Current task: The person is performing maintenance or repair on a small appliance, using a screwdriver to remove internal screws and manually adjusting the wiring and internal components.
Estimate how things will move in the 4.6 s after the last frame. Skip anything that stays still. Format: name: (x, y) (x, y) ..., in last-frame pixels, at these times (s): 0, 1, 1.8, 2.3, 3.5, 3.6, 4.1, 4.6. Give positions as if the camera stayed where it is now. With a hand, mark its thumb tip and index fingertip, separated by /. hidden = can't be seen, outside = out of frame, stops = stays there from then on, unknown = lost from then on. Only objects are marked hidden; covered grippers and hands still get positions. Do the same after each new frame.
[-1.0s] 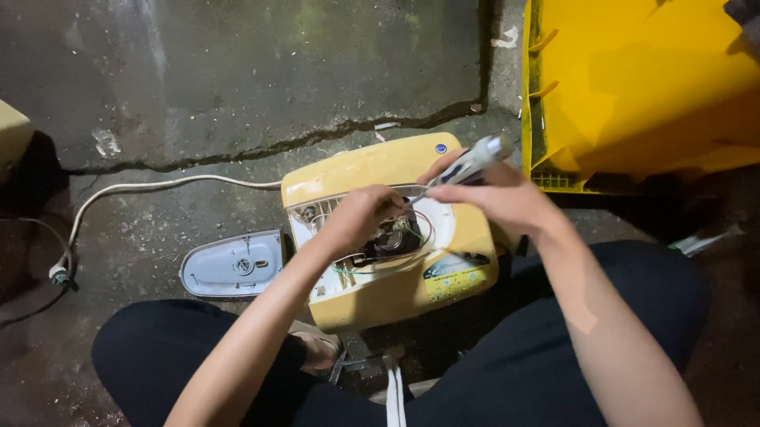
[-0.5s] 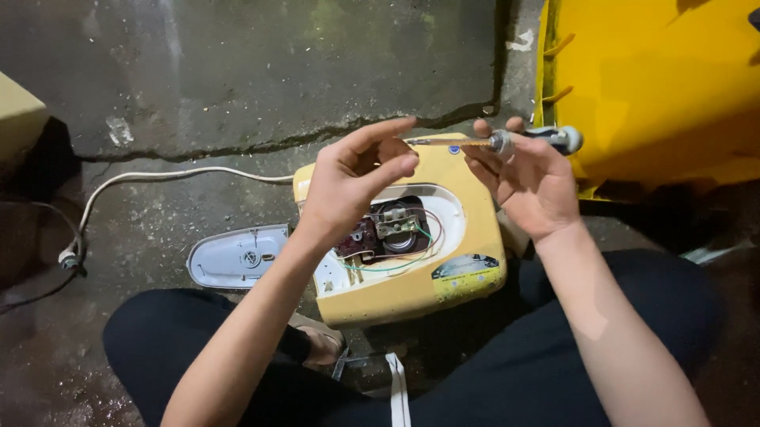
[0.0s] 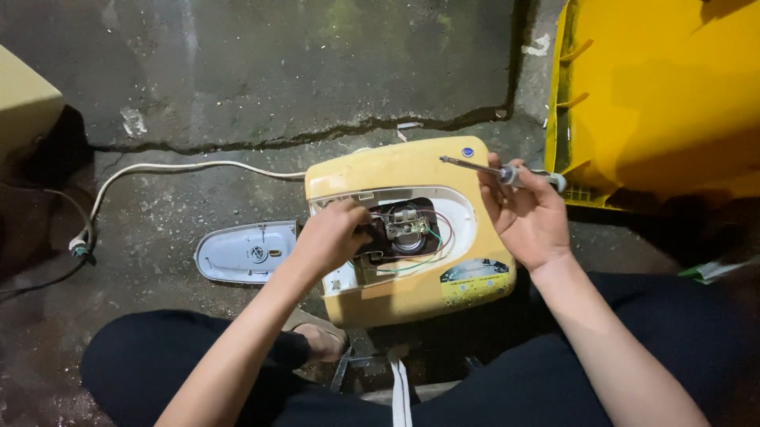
gray and black handled screwdriver: (508, 174) (511, 153) (513, 187) (509, 193) (460, 202) (467, 208) (465, 208) (475, 207)
small wired metal component: (406, 222) (417, 222) (412, 195) (410, 202) (415, 218) (415, 218) (416, 227) (421, 225)
left hand: (364, 239)/(365, 223) (416, 231)/(419, 212) (425, 215)/(410, 188) (423, 219)/(412, 192) (416, 230)/(409, 209) (418, 231)/(410, 211) (422, 241)/(417, 218) (421, 237)/(418, 210)
right hand: (524, 170)/(521, 161) (530, 146)/(527, 138) (520, 184)/(522, 173) (508, 190)/(517, 181) (423, 209)/(419, 198) (421, 212)/(415, 201) (419, 211)/(412, 202) (426, 209)/(418, 199)

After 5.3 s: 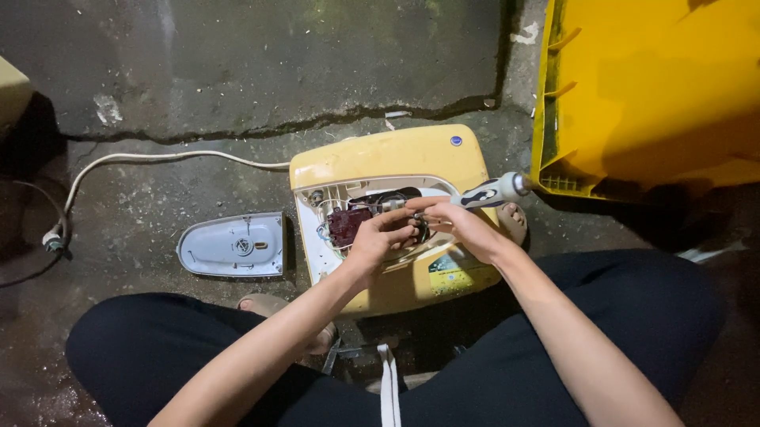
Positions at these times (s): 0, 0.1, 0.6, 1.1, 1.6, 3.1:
small wired metal component: (418, 221) (417, 218) (409, 214) (399, 211) stops
left hand: (412, 231)/(409, 210) (414, 227)/(411, 207) (412, 230)/(407, 220) (419, 249)/(433, 234) (410, 231)/(422, 217) (421, 238)/(423, 231)
right hand: (424, 206)/(409, 201) (428, 204)/(414, 199) (434, 211)/(417, 202) (439, 204)/(422, 197) (443, 203)/(424, 196) (446, 206)/(424, 206)

